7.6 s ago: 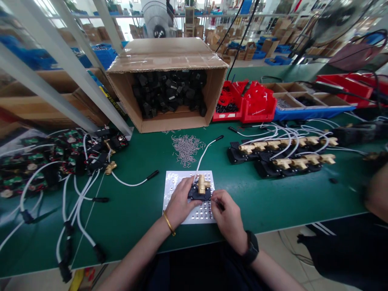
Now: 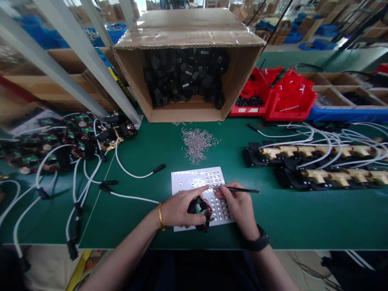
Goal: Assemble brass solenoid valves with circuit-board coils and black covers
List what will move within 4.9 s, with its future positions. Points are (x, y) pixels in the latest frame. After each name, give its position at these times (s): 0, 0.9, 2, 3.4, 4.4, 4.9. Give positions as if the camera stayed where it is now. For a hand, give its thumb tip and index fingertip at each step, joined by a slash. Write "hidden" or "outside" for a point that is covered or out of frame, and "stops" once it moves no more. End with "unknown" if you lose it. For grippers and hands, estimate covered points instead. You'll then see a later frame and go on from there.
brass valve with circuit board and white cable: (201, 213) (194, 187) (196, 187) (195, 186) (205, 187) (207, 187)
metal tweezers: (239, 190) (229, 196) (228, 192) (221, 112) (215, 172) (211, 172)
black plastic cover: hidden hidden hidden (215, 114) (214, 185) (207, 185)
left hand: (205, 221)/(208, 187) (199, 205)/(189, 179) (200, 203)/(187, 176) (192, 194)/(186, 173) (211, 204)/(203, 177) (214, 202)/(203, 175)
right hand: (221, 186)/(223, 189) (218, 194)/(218, 194) (215, 191)/(217, 190) (210, 119)/(215, 119) (214, 184)/(208, 173) (209, 184)/(206, 171)

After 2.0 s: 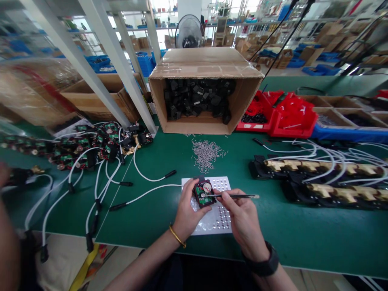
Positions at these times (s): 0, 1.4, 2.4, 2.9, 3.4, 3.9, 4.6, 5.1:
brass valve with circuit board and white cable: (204, 193) (204, 193) (213, 194) (215, 194) (197, 192) (197, 194) (203, 189) (205, 194)
metal tweezers: (235, 196) (229, 127) (223, 178) (220, 179) (211, 188) (214, 194) (210, 196) (220, 160)
black plastic cover: hidden (223, 128) (222, 190) (215, 190) (199, 189) (197, 192) hidden hidden
left hand: (209, 207)/(198, 181) (201, 199)/(196, 178) (219, 209)/(212, 183) (222, 208)/(212, 181) (203, 208)/(193, 178) (193, 180)/(196, 180) (178, 158)/(181, 161) (196, 154)/(193, 153)
right hand: (223, 193)/(225, 194) (219, 133)/(223, 132) (222, 189)/(217, 179) (217, 188)/(214, 178) (201, 195)/(199, 192) (198, 200)/(199, 192) (217, 205)/(203, 199) (217, 164)/(218, 166)

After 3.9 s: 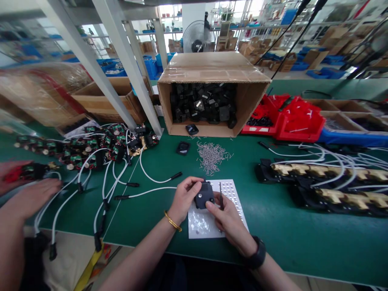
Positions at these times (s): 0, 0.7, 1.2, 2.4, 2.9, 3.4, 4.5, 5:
brass valve with circuit board and white cable: (204, 196) (209, 191) (211, 197) hidden hidden (211, 195) stops
metal tweezers: (221, 196) (216, 199) (226, 163) hidden hidden (232, 194) (238, 184) (231, 214)
left hand: (201, 182)/(203, 182) (186, 160)/(188, 163) (202, 156)/(199, 156) unknown
right hand: (206, 202)/(206, 194) (224, 208)/(210, 201) (223, 167)/(224, 169) unknown

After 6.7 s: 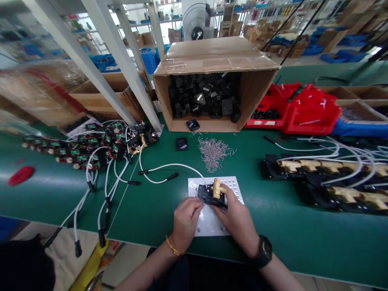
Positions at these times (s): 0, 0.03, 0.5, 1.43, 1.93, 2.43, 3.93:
brass valve with circuit board and white cable: (150, 137) (150, 137) (150, 137) (150, 137) (150, 137) (161, 156) (220, 245)
left hand: (202, 206)/(205, 208) (202, 206)/(205, 207) (205, 200)/(197, 201) (195, 188)/(196, 177) (149, 157)/(143, 140) (155, 158)/(159, 148) (223, 276)/(231, 234)

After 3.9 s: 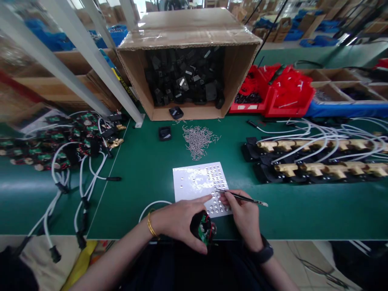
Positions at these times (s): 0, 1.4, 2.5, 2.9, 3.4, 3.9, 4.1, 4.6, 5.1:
brass valve with circuit board and white cable: (204, 228) (192, 185) stops
metal tweezers: (242, 198) (224, 186) (223, 188) (221, 186) (221, 184) (219, 175) (218, 173) (215, 169) (215, 169)
left hand: (205, 257)/(214, 217) (197, 201)/(187, 177) (196, 198)/(187, 175) (195, 196)/(185, 174) (195, 195)/(182, 171) (196, 198)/(181, 174) (196, 199)/(182, 175) (196, 199)/(183, 177) (197, 198)/(184, 178)
right hand: (226, 192)/(225, 192) (212, 183)/(215, 184) (208, 185)/(209, 184) (207, 183)/(208, 183) (206, 181)/(208, 182) (207, 175)/(209, 177) (205, 174)/(209, 177) (202, 172)/(207, 175) (201, 173)/(205, 175)

